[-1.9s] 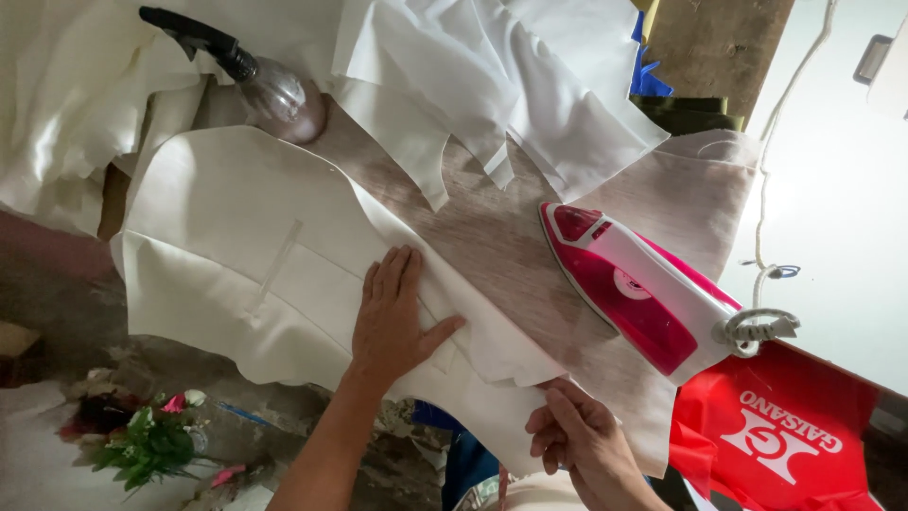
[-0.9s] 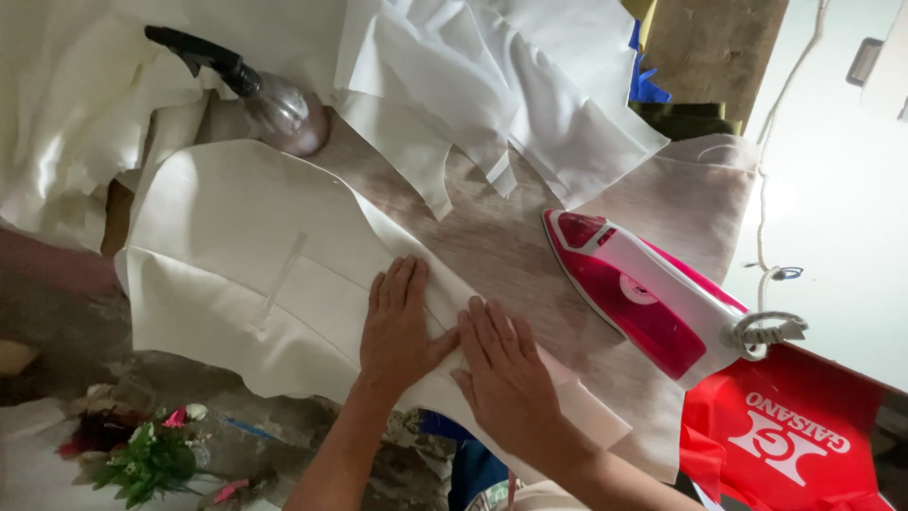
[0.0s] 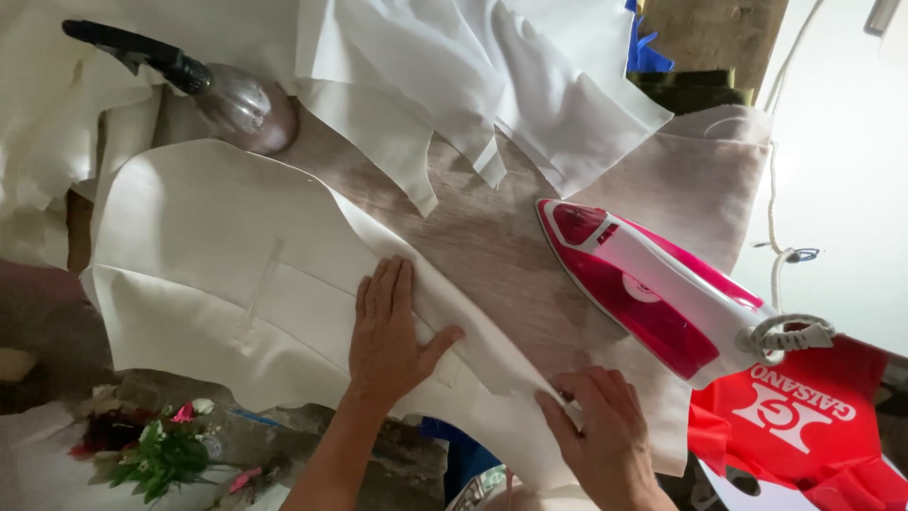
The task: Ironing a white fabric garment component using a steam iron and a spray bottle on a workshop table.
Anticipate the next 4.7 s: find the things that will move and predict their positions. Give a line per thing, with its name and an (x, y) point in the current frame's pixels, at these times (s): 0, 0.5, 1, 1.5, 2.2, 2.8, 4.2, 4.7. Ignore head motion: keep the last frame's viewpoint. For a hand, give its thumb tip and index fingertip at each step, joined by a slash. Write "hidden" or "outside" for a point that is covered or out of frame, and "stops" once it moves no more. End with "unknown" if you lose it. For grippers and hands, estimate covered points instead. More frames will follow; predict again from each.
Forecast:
left hand: (461, 329)/(406, 264) (458, 327)/(407, 263) (450, 325)/(407, 263) (460, 329)/(410, 266) (400, 266)/(348, 204) (340, 206)/(327, 177) (484, 346)/(427, 271) (484, 347)/(428, 270)
right hand: (543, 398)/(558, 389) (511, 421)/(522, 422) (492, 428)/(491, 434) (498, 420)/(518, 365) (461, 404)/(485, 331) (459, 400)/(481, 332) (513, 467)/(542, 394) (652, 291)/(689, 241)

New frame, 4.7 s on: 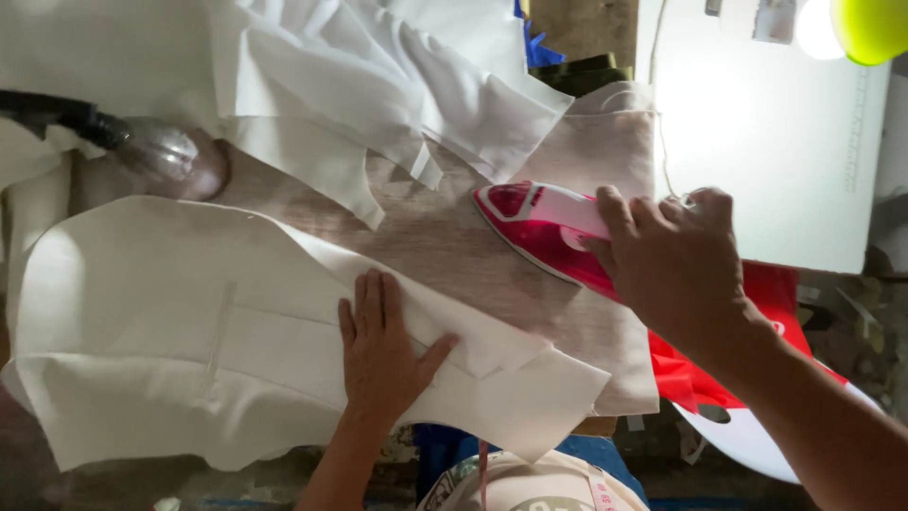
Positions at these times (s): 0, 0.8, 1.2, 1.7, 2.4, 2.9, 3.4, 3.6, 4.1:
pink and white steam iron: (589, 244) (592, 155) stops
left hand: (454, 339)/(386, 277) (452, 337)/(383, 276) (452, 333)/(382, 274) (451, 331)/(384, 271) (453, 330)/(383, 272) (453, 331)/(384, 271) (414, 322)/(351, 261) (436, 341)/(350, 264) (431, 335)/(329, 263)
right hand: (588, 245)/(606, 194) (586, 146)/(617, 98) (559, 349)/(547, 364) (529, 343)/(522, 372) (534, 338)/(531, 360) (461, 347)/(472, 295) (464, 350)/(474, 296) (466, 354)/(477, 298) (482, 342)/(493, 287)

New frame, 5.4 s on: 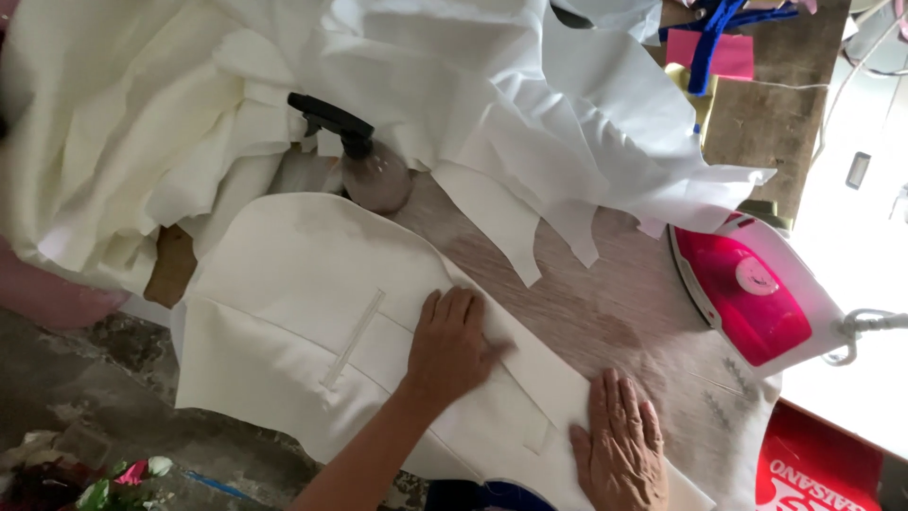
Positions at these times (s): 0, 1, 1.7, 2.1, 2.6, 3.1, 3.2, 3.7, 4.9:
pink and white steam iron: (755, 291) (755, 291) (755, 291) (755, 291) (755, 291) (755, 291) (755, 291) (755, 291) (774, 371)
clear spray bottle with black trigger: (369, 168) (369, 168) (664, 431) outside outside (669, 508) (654, 490) (550, 352) (403, 178)
left hand: (498, 338)/(478, 299) (539, 408)/(474, 301) (540, 413)/(478, 306) (547, 408)/(481, 302) (553, 407)/(487, 300) (554, 405)/(486, 299) stops
right hand: (574, 431)/(600, 381) (427, 253)/(441, 193) (656, 391)/(637, 338) (642, 508)/(638, 504) outside (621, 470)/(626, 473) (602, 452)/(612, 460) (479, 300)/(482, 284) (760, 336)/(752, 306)

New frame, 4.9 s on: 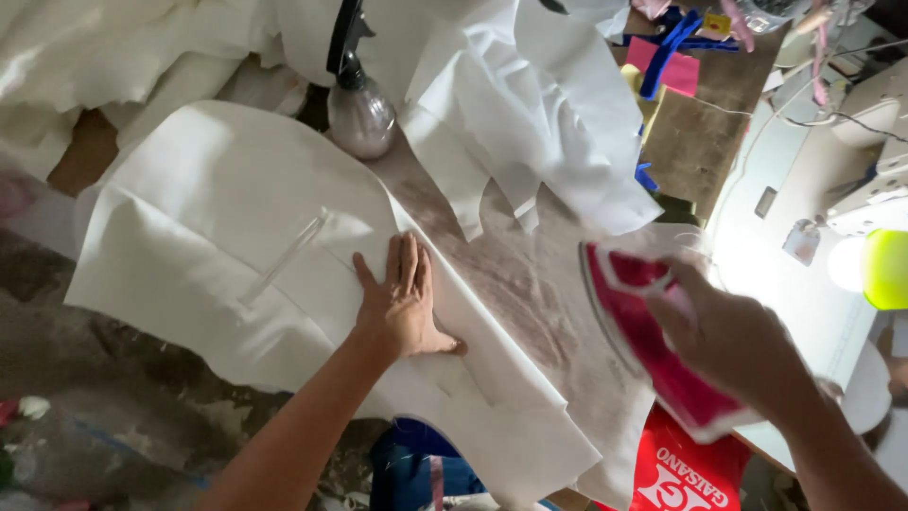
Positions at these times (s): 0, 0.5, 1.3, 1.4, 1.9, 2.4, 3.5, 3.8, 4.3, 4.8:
pink and white steam iron: (667, 338) (593, 417) (564, 403) (557, 402) (560, 413) (560, 420) (533, 373) (501, 336) (482, 316) (461, 289)
left hand: (463, 353)/(424, 246) (470, 359)/(426, 250) (473, 359)/(423, 249) (470, 357)/(421, 248) (465, 355)/(423, 249) (459, 341)/(421, 247) (462, 342)/(416, 244) (456, 345)/(418, 250) (385, 229)/(388, 212) (380, 195)/(381, 205)
right hand: (658, 296)/(658, 274) (564, 408)/(566, 353) (532, 380)/(540, 334) (530, 387)/(537, 339) (530, 418)/(530, 367) (519, 430)/(522, 378) (508, 349)/(517, 310) (469, 303)/(482, 272) (453, 277)/(467, 248) (429, 243)/(449, 222)

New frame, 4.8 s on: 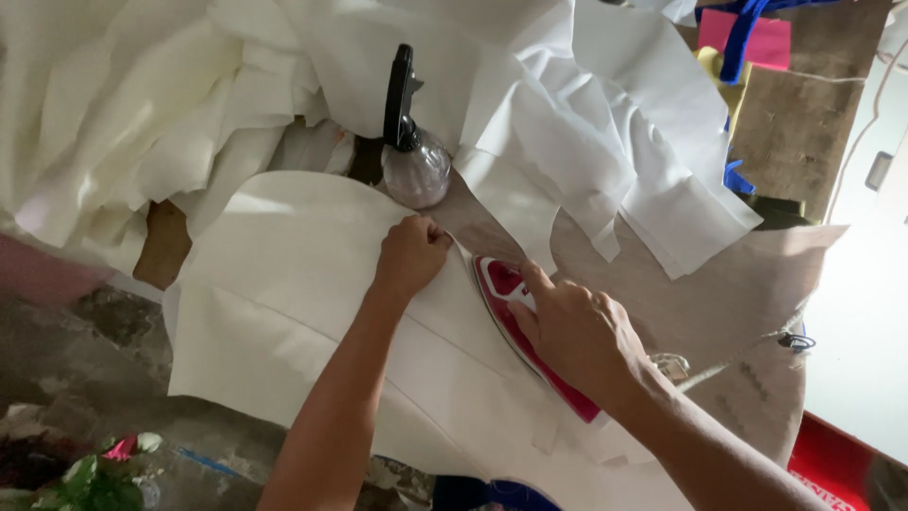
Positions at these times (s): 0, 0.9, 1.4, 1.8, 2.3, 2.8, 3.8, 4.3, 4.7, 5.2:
pink and white steam iron: (546, 336) (528, 318) (517, 304) (515, 312) (503, 294) stops
left hand: (442, 236)/(443, 245) (440, 235)/(439, 240) (437, 231)/(440, 236) (435, 231)/(438, 237) (421, 225)/(427, 231) (417, 218)/(417, 227) stops
right hand: (513, 301)/(527, 268) (496, 284)/(510, 249) (481, 273)/(497, 238) (475, 275)/(489, 239) (463, 257)/(486, 233) (465, 257)/(486, 234) (467, 253)/(481, 225) stops

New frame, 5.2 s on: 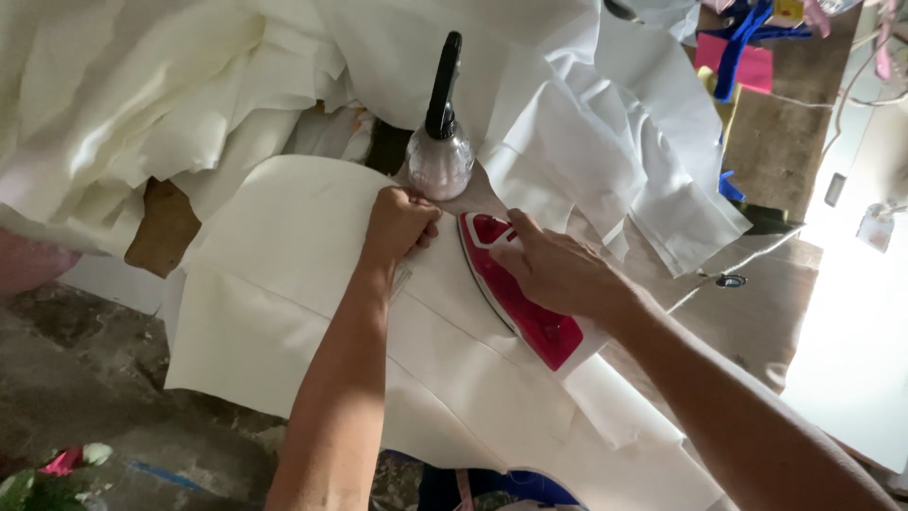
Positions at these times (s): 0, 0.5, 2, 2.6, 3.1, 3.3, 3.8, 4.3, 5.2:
pink and white steam iron: (528, 291) (529, 290) (633, 401) (669, 452) (693, 473) (699, 484) (664, 446) (741, 506) (670, 412)
white garment panel with welt pocket: (394, 328) (393, 326) (415, 333) stops
left hand: (435, 212)/(431, 217) (433, 215)/(433, 219) (526, 293)/(507, 230) (524, 296)/(504, 233) (524, 296)/(504, 233) (523, 295)/(505, 234) (525, 297)/(507, 234) (583, 365)/(564, 296) (546, 328)/(543, 286)
right hand: (502, 245)/(506, 226) (511, 244)/(511, 222) (611, 364)/(607, 332) (649, 431)/(645, 387) (667, 472)/(659, 421) (675, 487)/(669, 436) (637, 435)/(629, 388) (734, 485)/(710, 427) (645, 375)/(633, 337)

